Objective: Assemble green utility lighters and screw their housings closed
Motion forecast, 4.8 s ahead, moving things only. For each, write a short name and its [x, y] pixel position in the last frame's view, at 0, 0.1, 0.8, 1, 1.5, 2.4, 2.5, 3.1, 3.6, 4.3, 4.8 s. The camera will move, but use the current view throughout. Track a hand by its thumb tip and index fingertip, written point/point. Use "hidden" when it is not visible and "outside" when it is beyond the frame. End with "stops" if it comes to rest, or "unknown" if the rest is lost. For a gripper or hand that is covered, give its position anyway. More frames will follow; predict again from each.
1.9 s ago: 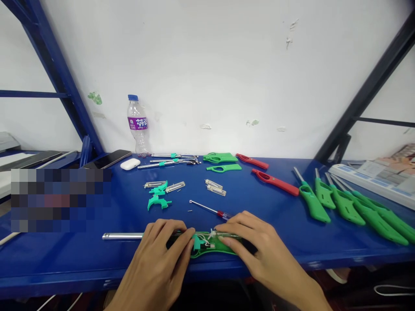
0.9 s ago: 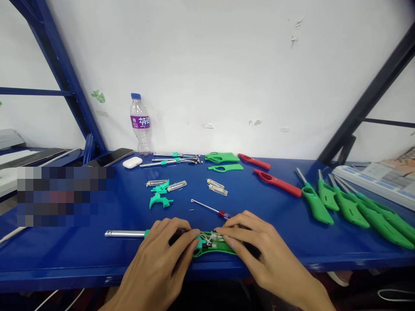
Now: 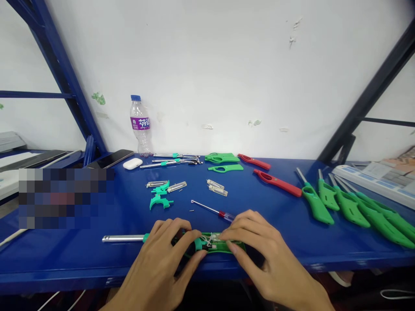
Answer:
right hand: [231, 243]/[216, 243] [230, 245]/[218, 247] [226, 242]/[217, 241] [224, 238]/[214, 238] [220, 235]/[214, 237] [228, 234]/[219, 230] [227, 234]/[220, 230] [226, 237]/[218, 234] [227, 238]/[216, 231] [226, 239]/[215, 234] [225, 239]/[215, 235]

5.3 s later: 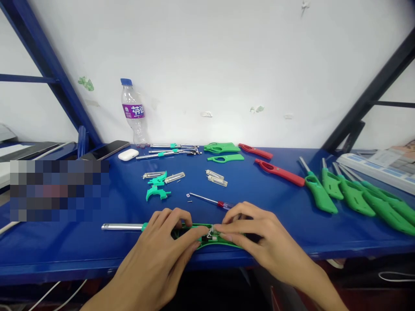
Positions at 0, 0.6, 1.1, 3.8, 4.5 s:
green utility lighter with metal nozzle: [192, 234] [193, 232] [190, 233] [180, 223] [180, 231]
green lighter housing cover: [226, 158] [226, 158] [226, 158] [201, 219] [203, 231]
left hand: [188, 236]/[210, 225] [175, 237]/[209, 232] [192, 241]/[205, 226] unknown
right hand: [223, 233]/[209, 233] [229, 225]/[213, 229] [248, 196]/[240, 197] [230, 236]/[212, 208] [220, 242]/[204, 224]

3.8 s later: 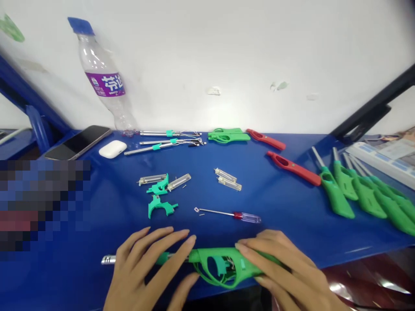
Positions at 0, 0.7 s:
right hand: [264, 273]/[244, 248] [251, 277]/[228, 253]

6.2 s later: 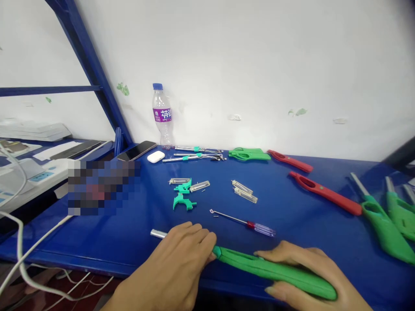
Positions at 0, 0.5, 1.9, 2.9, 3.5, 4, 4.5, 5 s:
green utility lighter with metal nozzle: [237, 260] [235, 262] [222, 251] [218, 253] [195, 244] [201, 245] [193, 245] [189, 243]
green lighter housing cover: [276, 269] [274, 263] [247, 255] [237, 256] hidden hidden hidden hidden
small metal screw: [216, 216] [216, 216] [216, 216] [216, 216] [216, 216] [216, 216] [216, 216] [226, 216]
left hand: [197, 254]/[209, 265] [201, 263]/[208, 277] [220, 255]/[225, 240] [216, 259]/[233, 248] [205, 244]/[218, 231] [211, 249]/[224, 254] [201, 247]/[222, 240] [199, 242]/[224, 233]

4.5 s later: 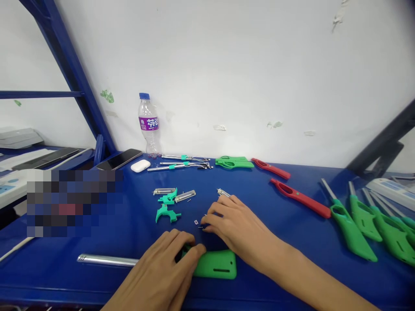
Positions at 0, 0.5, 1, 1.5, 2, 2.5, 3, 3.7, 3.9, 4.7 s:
screwdriver with red and purple handle: [234, 233] [234, 230] [234, 230] [234, 230] [234, 230] [234, 230] [234, 230] [234, 230] [234, 230] [311, 225]
small metal screw: [200, 228] [210, 227] [228, 246] [228, 245] [234, 242] [228, 243] [226, 246] hidden hidden [228, 250]
left hand: [184, 263]/[206, 253] [181, 258]/[208, 245] [195, 260]/[209, 247] [194, 257]/[209, 244] [197, 260]/[207, 246] [197, 261]/[209, 245] [204, 260]/[211, 246] [206, 266]/[213, 253] [206, 269]/[214, 252] [205, 262]/[211, 248]
right hand: [206, 226]/[203, 226] [220, 221]/[213, 229] [238, 238]/[231, 248] [246, 240]/[231, 245] [239, 237]/[237, 243] [239, 240]/[232, 249] [235, 245]/[230, 255] [232, 247]/[230, 263] [233, 247]/[232, 262] [316, 208]/[303, 219]

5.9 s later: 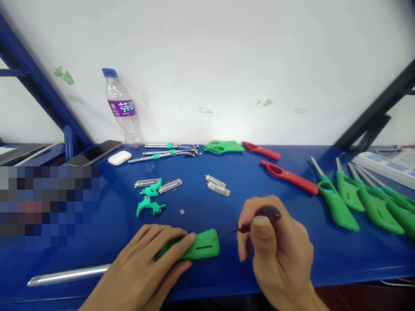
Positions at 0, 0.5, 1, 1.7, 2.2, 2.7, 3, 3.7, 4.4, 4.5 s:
green utility lighter with metal nozzle: [150, 257] [149, 257] [148, 258] [147, 258] [147, 257] [147, 257] [146, 260] [144, 260] stops
screwdriver with red and purple handle: [247, 225] [235, 221] [225, 222] [232, 222] [229, 225] [228, 220] [224, 223] [223, 227] [223, 222] [222, 221]
right hand: [257, 216]/[242, 231] [227, 216]/[227, 230] [228, 223]/[210, 199] [234, 216]/[233, 198] [236, 223]/[236, 208] [232, 220]/[226, 205] [232, 222]/[223, 202] [236, 220]/[219, 197] [237, 214]/[211, 184] [232, 215]/[208, 193]

